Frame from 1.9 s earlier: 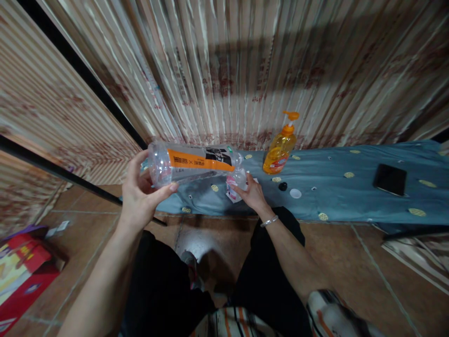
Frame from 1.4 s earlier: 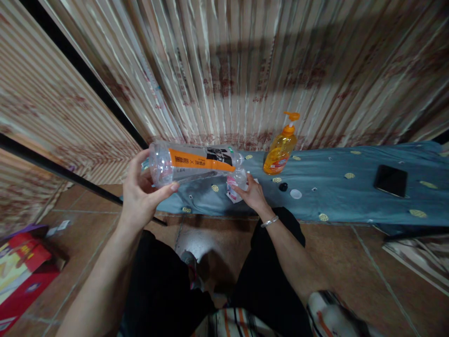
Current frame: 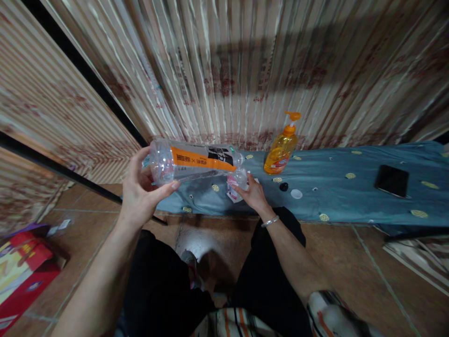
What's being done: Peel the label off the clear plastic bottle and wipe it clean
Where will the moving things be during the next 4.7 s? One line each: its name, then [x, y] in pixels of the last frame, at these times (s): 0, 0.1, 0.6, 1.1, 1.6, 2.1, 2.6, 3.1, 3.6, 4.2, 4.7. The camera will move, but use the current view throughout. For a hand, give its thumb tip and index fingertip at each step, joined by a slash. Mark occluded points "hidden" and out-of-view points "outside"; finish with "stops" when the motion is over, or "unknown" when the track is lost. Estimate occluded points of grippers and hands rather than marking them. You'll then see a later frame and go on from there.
left hand: [181, 188]/[156, 150] [181, 187]/[157, 150] [182, 185]/[157, 149] [181, 185]/[157, 148] [181, 185]/[158, 147] [180, 183]/[157, 146] [181, 181]/[158, 145] [182, 181]/[159, 144] [182, 180]/[160, 142] stops

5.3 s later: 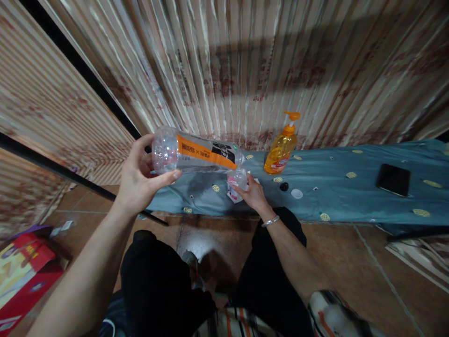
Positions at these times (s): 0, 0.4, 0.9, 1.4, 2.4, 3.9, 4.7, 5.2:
large clear bottle with orange label: [198, 153] [198, 153] [197, 152] [197, 151] [198, 148] [199, 143] stops
left hand: [182, 178]/[162, 138] [182, 177]/[159, 138] [181, 177]/[159, 135] [182, 176]/[161, 136] [182, 174]/[161, 129] [182, 164]/[165, 122] stops

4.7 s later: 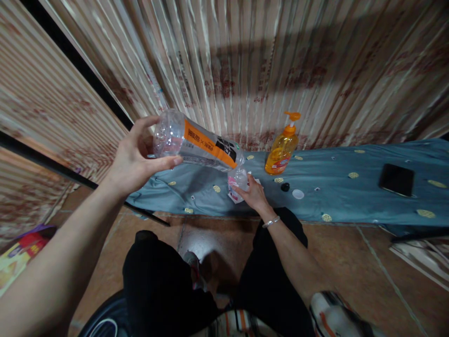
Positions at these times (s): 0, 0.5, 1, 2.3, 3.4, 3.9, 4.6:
large clear bottle with orange label: [199, 143] [199, 143] [200, 142] [195, 173] [201, 175] [207, 168] [191, 165]
left hand: [183, 165]/[167, 122] [183, 164]/[166, 121] [185, 165]/[169, 121] [174, 193]/[163, 176] [184, 196]/[191, 192] [186, 187]/[193, 184] [198, 187]/[197, 181]

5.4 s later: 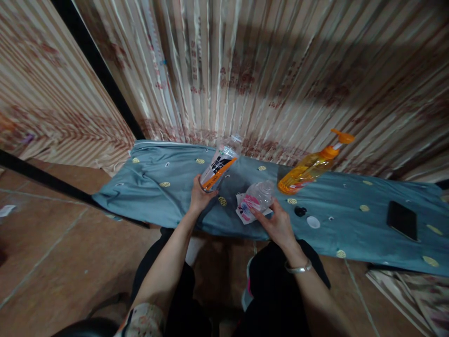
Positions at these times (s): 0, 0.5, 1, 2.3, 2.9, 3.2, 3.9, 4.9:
large clear bottle with orange label: [220, 165] [211, 169] [203, 173] [208, 173] stops
small clear bottle with pink label: [257, 197] [258, 198] [258, 198] [250, 193] [241, 194] [243, 193] stops
white tissue: [245, 213] [245, 213] [245, 213] [253, 208] [253, 182] [257, 193] [251, 184] [251, 187]
right hand: [253, 209]/[260, 197] [252, 209]/[259, 196] [253, 209]/[261, 194] [265, 200]/[267, 200] [260, 193]/[252, 180] [260, 199]/[252, 186] [250, 198]/[255, 180] [247, 200]/[261, 182]

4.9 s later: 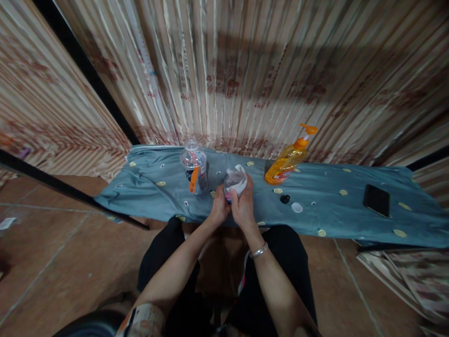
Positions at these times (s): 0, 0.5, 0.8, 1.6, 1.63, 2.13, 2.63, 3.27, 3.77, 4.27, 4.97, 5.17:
small clear bottle with pink label: [234, 185] [237, 185] [241, 183] [242, 185] [241, 186] [231, 186] [216, 187] [213, 185] [217, 185] [227, 188] [227, 188] [221, 185]
white tissue: [237, 180] [243, 175] [244, 178] [257, 174] [254, 172] [244, 188] [227, 213] [240, 198] [237, 204] [240, 198] [240, 194] [239, 195]
right hand: [232, 190]/[245, 173] [234, 184]/[248, 169] [234, 185]/[252, 171] [257, 183]/[246, 178] [256, 181]/[245, 176] [244, 186]/[233, 185] [230, 207]/[223, 206] [248, 193]/[243, 186] [240, 204]/[240, 199] [244, 194]/[243, 189] [244, 184]/[239, 183] [249, 187]/[242, 189]

